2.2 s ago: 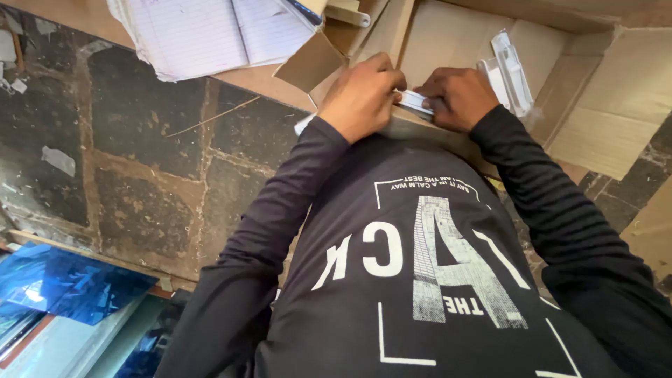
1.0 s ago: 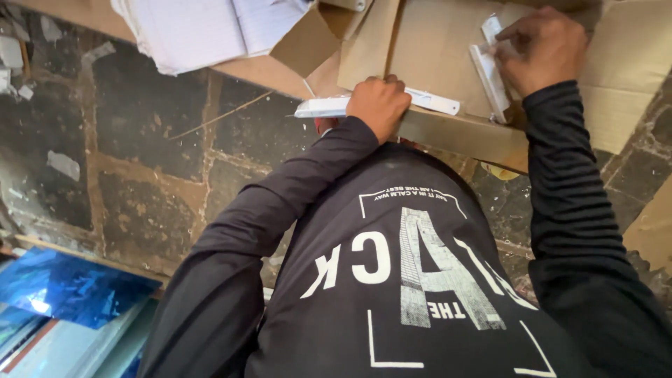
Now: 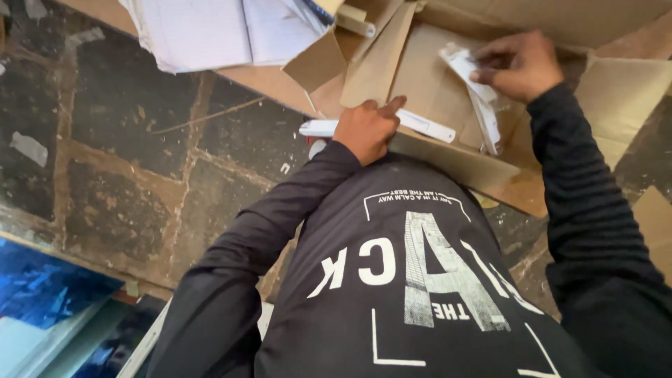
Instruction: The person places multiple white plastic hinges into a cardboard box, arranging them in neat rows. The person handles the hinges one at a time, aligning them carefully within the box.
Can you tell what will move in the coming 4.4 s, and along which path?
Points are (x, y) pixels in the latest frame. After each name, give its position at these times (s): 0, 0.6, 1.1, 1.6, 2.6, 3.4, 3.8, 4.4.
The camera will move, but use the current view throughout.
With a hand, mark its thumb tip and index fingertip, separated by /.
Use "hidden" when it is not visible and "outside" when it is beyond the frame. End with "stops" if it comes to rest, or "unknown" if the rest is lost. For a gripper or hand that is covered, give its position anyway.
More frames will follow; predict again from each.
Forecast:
white plastic hinge: (420, 124) (421, 121) (407, 118) (407, 118) (412, 125) (418, 124) stops
white plastic hinge: (469, 73) (428, 94) (416, 101) (405, 102) (421, 109) (442, 91) (449, 94) (484, 111)
left hand: (383, 134)/(388, 130) (394, 142)/(393, 127) (335, 113)/(330, 98) (335, 112)/(334, 95) (403, 113)/(404, 112) (408, 113)/(408, 113) (402, 123)/(409, 114) (408, 120)/(414, 110)
right hand: (475, 75)/(475, 54) (434, 82)/(428, 77) (422, 114)/(415, 92) (427, 100)/(411, 89) (421, 115)/(418, 96) (447, 98)/(454, 70) (450, 106)/(449, 51) (496, 95)/(518, 89)

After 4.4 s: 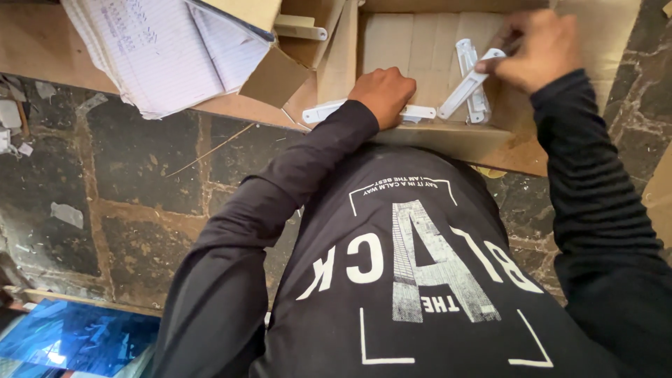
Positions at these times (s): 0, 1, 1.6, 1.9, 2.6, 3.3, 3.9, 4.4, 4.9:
white plastic hinge: (407, 111) (406, 117) (405, 119) (403, 123) (404, 117) (408, 115) (417, 105) (416, 107) (402, 97)
white plastic hinge: (470, 83) (409, 87) (414, 104) (411, 110) (411, 102) (415, 102) (421, 90) (419, 91) (401, 79)
white plastic hinge: (472, 81) (472, 81) (472, 81) (472, 81) (472, 81) (472, 81) (481, 51) (453, 22) (422, 36)
left hand: (396, 108)/(400, 98) (390, 93)/(401, 68) (390, 112)/(396, 90) (392, 100)/(396, 98) (391, 100)/(395, 96) (394, 103)/(394, 101) (397, 97)/(397, 93) (407, 100)/(402, 82) (389, 68)/(372, 14)
right hand: (480, 64)/(502, 53) (438, 105)/(448, 105) (443, 104)/(437, 87) (431, 117)/(428, 99) (436, 116)/(428, 90) (441, 116)/(431, 84) (478, 78)/(498, 47) (463, 42)/(457, 20) (458, 32)/(456, 24)

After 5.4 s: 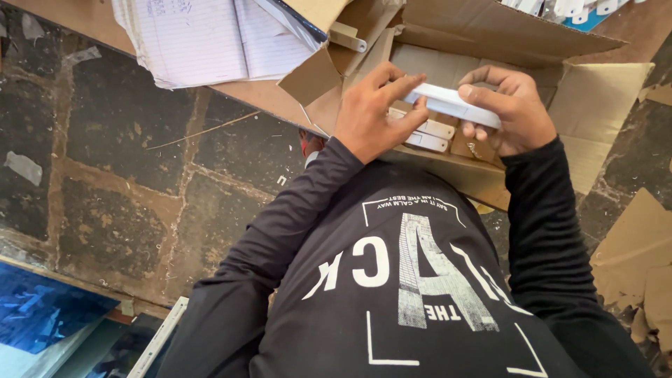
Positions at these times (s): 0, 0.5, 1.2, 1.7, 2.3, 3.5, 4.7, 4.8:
white plastic hinge: (452, 104) (464, 96) (499, 92) (464, 88) (407, 95) (428, 110) stops
left hand: (421, 101)/(422, 76) (424, 105)/(412, 85) (426, 88)/(415, 60) (363, 100)/(355, 85) (338, 110)/(330, 102) (350, 82)/(347, 79) (389, 64)/(382, 52) (396, 75)/(385, 58)
right hand: (467, 89)/(464, 88) (453, 96)/(472, 87) (500, 97)/(543, 74) (460, 92)/(464, 74) (393, 105)/(404, 80) (433, 89)/(439, 70) (476, 77)/(467, 94) (469, 73)/(458, 88)

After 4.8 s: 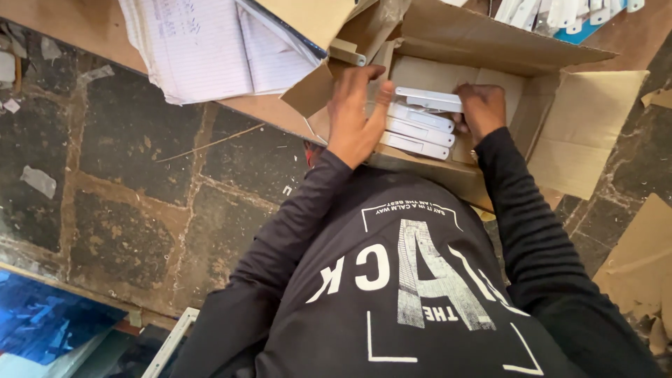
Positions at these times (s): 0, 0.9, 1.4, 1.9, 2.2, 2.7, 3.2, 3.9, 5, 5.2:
white plastic hinge: (430, 100) (426, 104) (422, 110) (431, 106) stops
white plastic hinge: hidden hidden hidden outside outside outside (503, 22) (420, 90) (431, 87) (431, 87)
left hand: (389, 87)/(379, 72) (388, 124)/(408, 97) (390, 124)/(401, 106) (391, 120)/(403, 102) (391, 119)/(405, 98) (390, 122)/(403, 101) (394, 119)/(404, 98) (391, 115)/(404, 98) (393, 127)/(411, 104) (394, 123)/(411, 102)
right hand: (461, 84)/(451, 99) (432, 97)/(440, 98) (441, 94)/(450, 90) outside (555, 12)/(565, 13) (549, 6)/(555, 10) outside (455, 89)/(452, 85) outside (539, 9)/outside

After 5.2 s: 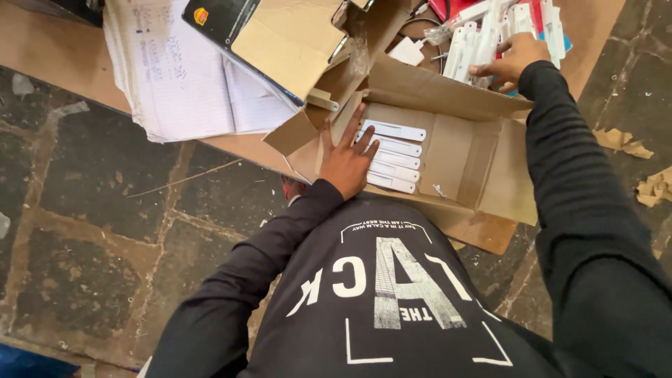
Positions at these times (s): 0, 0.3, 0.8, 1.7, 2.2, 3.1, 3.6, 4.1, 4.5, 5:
white plastic hinge in clear wrap: (486, 44) (485, 53) (599, 33) (443, 130) (448, 148) (393, 125) (398, 125) (401, 118) stops
left hand: (361, 161)/(376, 143) (364, 160)/(376, 143) (364, 161)/(375, 142) (363, 161)/(373, 143) (372, 170)/(371, 172) (375, 169)/(374, 165) (400, 154)/(395, 110) (398, 145)/(392, 108) stops
right hand: (478, 71)/(504, 56) (476, 75)/(495, 71) (575, 86)/(568, 87) (471, 145)/(470, 143) (472, 163)/(475, 158) (423, 131)/(418, 123) (424, 135)/(417, 121) (620, 18)/(611, 11) (474, 65)/(503, 46) (487, 69)/(500, 64)

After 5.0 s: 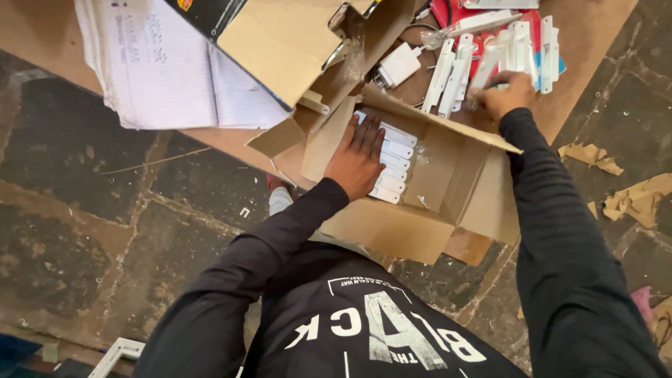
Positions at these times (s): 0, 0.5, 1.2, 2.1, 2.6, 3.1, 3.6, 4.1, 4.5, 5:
white plastic hinge: (484, 71) (446, 91) (387, 122) (392, 126) (390, 131) stops
white plastic hinge: hidden (523, 66) (523, 66) (523, 66) (523, 66) (500, 62) (527, 81) (454, 240) (402, 230) (379, 216)
white plastic hinge: hidden (507, 76) (507, 76) (507, 76) (507, 76) (489, 66) (532, 80) (465, 240) (407, 232) (413, 208)
left hand: (382, 167)/(378, 131) (380, 169)/(377, 132) (377, 169)/(377, 138) (376, 165)/(378, 132) (377, 165)/(379, 132) (381, 162)/(383, 131) (384, 163)/(388, 141) (403, 202)/(403, 172) (408, 222)/(408, 219) (388, 207)/(385, 204)

